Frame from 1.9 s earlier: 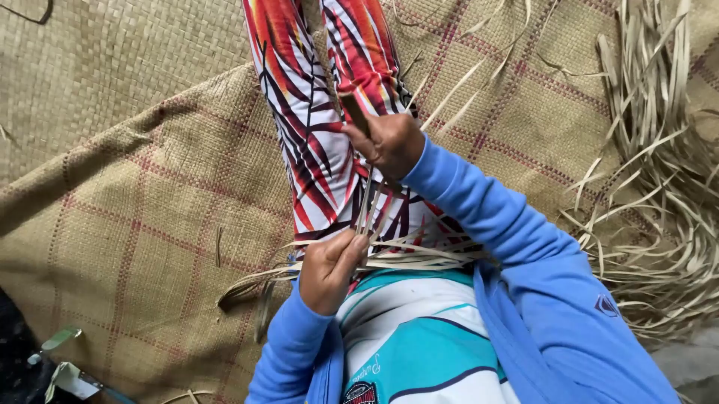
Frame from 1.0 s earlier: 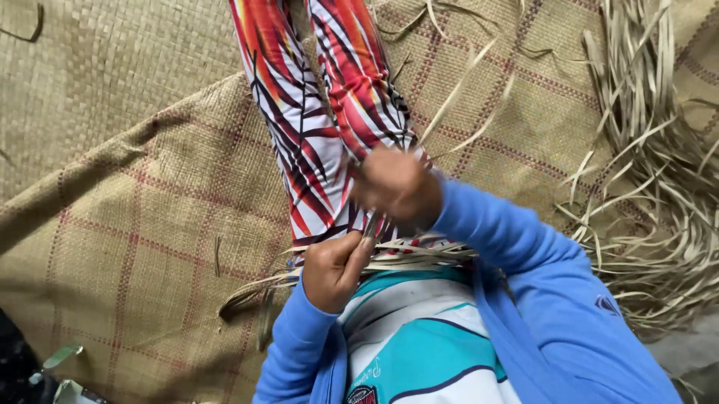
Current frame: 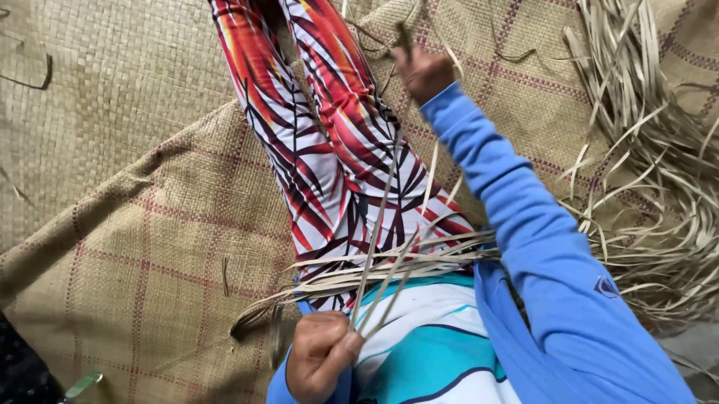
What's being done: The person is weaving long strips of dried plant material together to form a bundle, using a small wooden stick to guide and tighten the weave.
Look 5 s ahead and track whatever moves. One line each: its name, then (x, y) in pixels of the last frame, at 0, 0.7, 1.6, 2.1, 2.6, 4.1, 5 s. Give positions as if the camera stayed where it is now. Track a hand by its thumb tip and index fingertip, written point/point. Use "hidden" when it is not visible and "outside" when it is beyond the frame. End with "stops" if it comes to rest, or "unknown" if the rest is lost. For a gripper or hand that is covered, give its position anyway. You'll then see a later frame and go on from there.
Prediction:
small flat wooden stick: (409, 62) (362, 222) (469, 55) (369, 212) (375, 152) (382, 124) (340, 236)
small bunch of dried leaf strips: (393, 191) (361, 179) (327, 198) (357, 148) (350, 175) (382, 180) (386, 164)
left hand: (358, 341)/(344, 365) (368, 237)/(363, 263) (306, 325)/(311, 339) (354, 238)/(360, 259) (355, 265)/(367, 286) (375, 284)/(379, 301) (359, 258)/(363, 260)
right hand: (396, 46)/(404, 30) (339, 228)/(360, 229) (479, 6)/(463, 35) (353, 195)/(359, 220) (355, 145)/(366, 150) (363, 111)/(370, 80) (324, 237)/(342, 231)

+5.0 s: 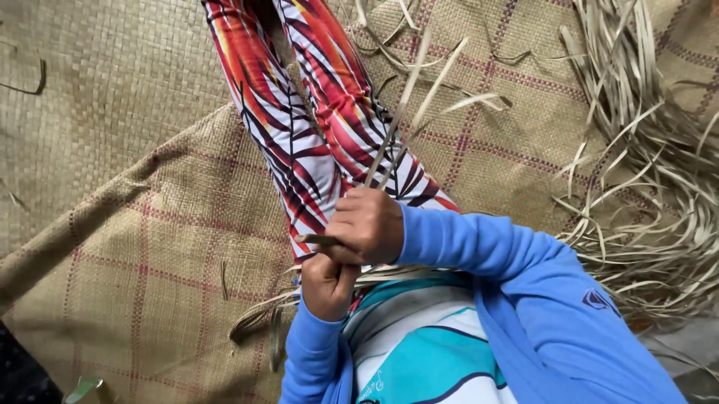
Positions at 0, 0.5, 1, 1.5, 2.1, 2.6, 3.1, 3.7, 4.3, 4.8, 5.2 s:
small flat wooden stick: (335, 242) (373, 115) (490, 62) (350, 227) (379, 111) (469, 61) (410, 174) (406, 214) (388, 127) (510, 49) (361, 205)
small bunch of dried leaf strips: (380, 168) (377, 185) (370, 169) (365, 172) (376, 182) (353, 171) (356, 163) (360, 158) (353, 167) (331, 164) (360, 161)
left hand: (355, 263)/(359, 265) (358, 298)/(358, 322) (334, 294)/(341, 304) (354, 246)/(354, 271) (352, 277)/(351, 306) (322, 283)/(331, 295) (348, 257)/(362, 263) (361, 232)/(374, 244) (350, 271)/(357, 287) (319, 277)/(328, 276) (360, 234)/(363, 243)
right hand: (319, 244)/(337, 238) (353, 107)/(373, 125) (498, 9)/(486, 1) (327, 234)/(349, 236) (359, 110)/(380, 122) (467, 27)/(457, 44) (390, 186)/(374, 194) (381, 217)/(385, 223) (372, 116)/(378, 110) outside/(529, 8) (341, 205)/(352, 206)

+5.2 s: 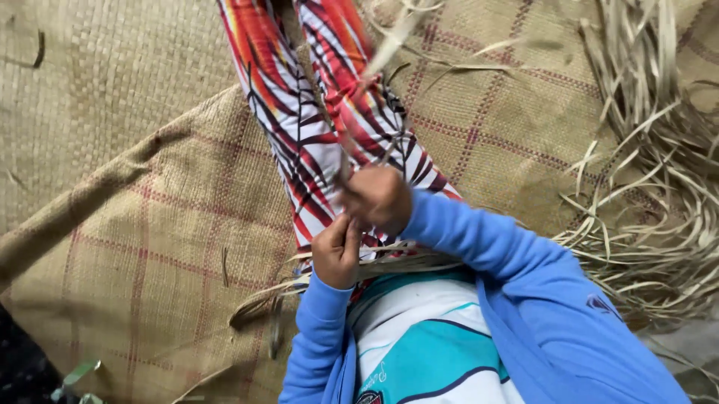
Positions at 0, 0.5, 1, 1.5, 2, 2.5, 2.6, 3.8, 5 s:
small flat wooden stick: (357, 196) (426, 71) (378, 170) (340, 174) (442, 43) (339, 218) (338, 215) (387, 192) (355, 170)
small bunch of dried leaf strips: (357, 151) (354, 164) (374, 148) (362, 142) (370, 185) (390, 157) (391, 157) (374, 138) (344, 105)
left hand: (356, 226)/(359, 234) (327, 272)/(337, 288) (366, 223)/(363, 250) (357, 225)/(361, 248) (314, 299)/(324, 311) (359, 250)/(362, 257) (359, 251)/(362, 258) (365, 225)/(369, 250) (342, 197)/(351, 205)
right hand: (337, 196)/(349, 197) (423, 64)/(412, 79) (357, 167)/(372, 175) (329, 169)/(332, 170) (429, 22)/(437, 48) (324, 224)/(332, 219) (321, 222)/(335, 221) (368, 182)/(383, 198) (363, 166)/(356, 175)

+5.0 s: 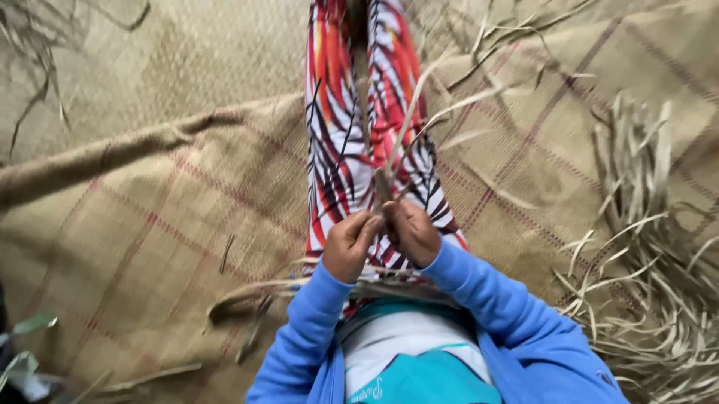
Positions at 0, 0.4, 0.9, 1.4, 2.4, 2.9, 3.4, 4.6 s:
small flat wooden stick: (386, 204) (372, 173) (363, 152) (376, 168) (382, 183) (365, 167) (379, 202) (353, 177)
small bunch of dried leaf strips: (402, 146) (418, 145) (419, 149) (412, 151) (393, 155) (398, 170) (387, 180) (391, 197)
left hand: (378, 219)/(381, 229) (345, 178)/(351, 177) (345, 146)/(351, 149) (359, 133)/(361, 137) (325, 152)/(330, 158) (350, 161)/(353, 165) (339, 142)/(343, 149) (335, 164)/(339, 177)
right hand: (395, 203)/(385, 209) (372, 177)/(363, 205) (362, 158)/(354, 187) (374, 172)/(370, 203) (371, 183)/(376, 196) (355, 172)/(359, 188) (377, 207)/(376, 218) (352, 188)/(350, 198)

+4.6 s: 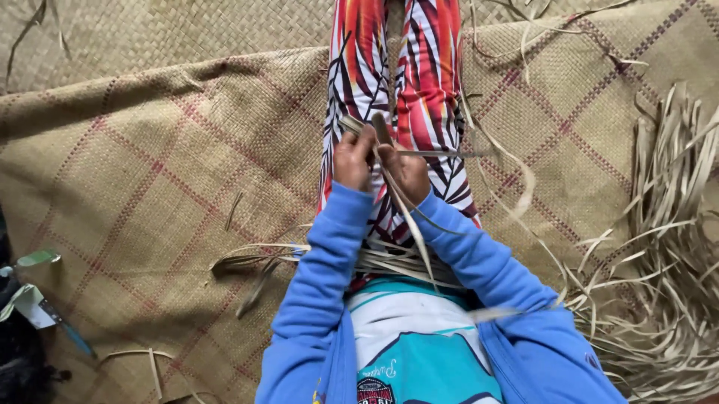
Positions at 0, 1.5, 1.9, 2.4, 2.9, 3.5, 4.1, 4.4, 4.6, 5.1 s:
small flat wooden stick: (385, 141) (412, 137) (413, 137) (415, 156) (482, 168) (426, 158) (398, 202) (531, 156) (423, 167) (389, 144)
small bunch of dried leaf strips: (421, 168) (431, 186) (438, 182) (432, 178) (437, 156) (447, 166) (406, 158) (411, 129) (422, 136) (445, 150)
left hand: (364, 123)/(367, 137) (372, 129)/(377, 139) (385, 132)/(385, 140) (365, 122)/(368, 129) (343, 120)/(341, 130) (371, 133)/(370, 143) (320, 111)/(323, 122) (313, 113)/(316, 126) (329, 118)/(331, 132) (376, 129)/(376, 141)
right hand: (384, 153)/(378, 164) (409, 144)/(406, 148) (403, 150)/(404, 134) (416, 162)/(405, 186) (508, 143)/(483, 161) (400, 165)/(412, 162) (397, 202)/(396, 224) (522, 165)/(498, 197) (406, 180)/(416, 179) (384, 152)/(384, 165)

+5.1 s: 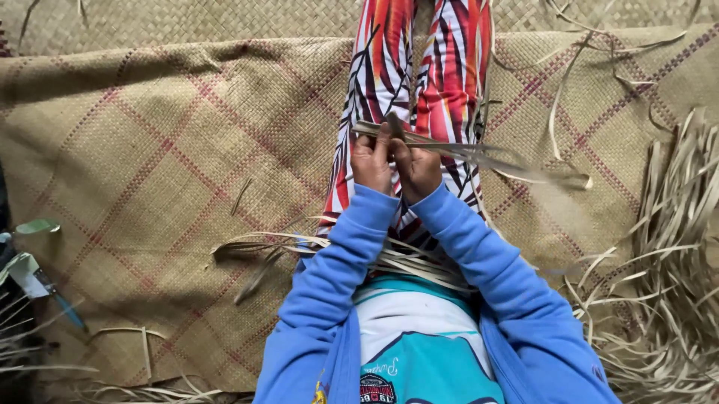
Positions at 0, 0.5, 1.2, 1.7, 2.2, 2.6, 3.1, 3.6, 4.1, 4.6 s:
small flat wooden stick: (399, 140) (420, 213) (408, 140) (444, 189) (435, 172) (419, 148) (412, 159) (416, 153) (399, 190) (451, 188)
small bunch of dried leaf strips: (455, 150) (415, 119) (458, 145) (413, 117) (443, 158) (459, 169) (447, 161) (451, 168) (415, 160) (420, 147)
left hand: (388, 124)/(386, 136) (319, 97)/(321, 111) (390, 132)/(388, 138) (318, 108)/(318, 122) (355, 124)/(356, 136) (390, 137)/(388, 146) (364, 128)/(365, 137) (376, 132)/(374, 139) (337, 114)/(339, 122) (328, 116)/(332, 132)
right hand: (394, 148)/(392, 161) (424, 211)/(425, 232) (397, 145)/(399, 172) (447, 184)/(449, 225) (415, 177)/(432, 183) (403, 156)/(408, 165) (394, 167)/(402, 173) (404, 160)/(405, 165) (396, 193)/(393, 208) (456, 167)/(437, 176)

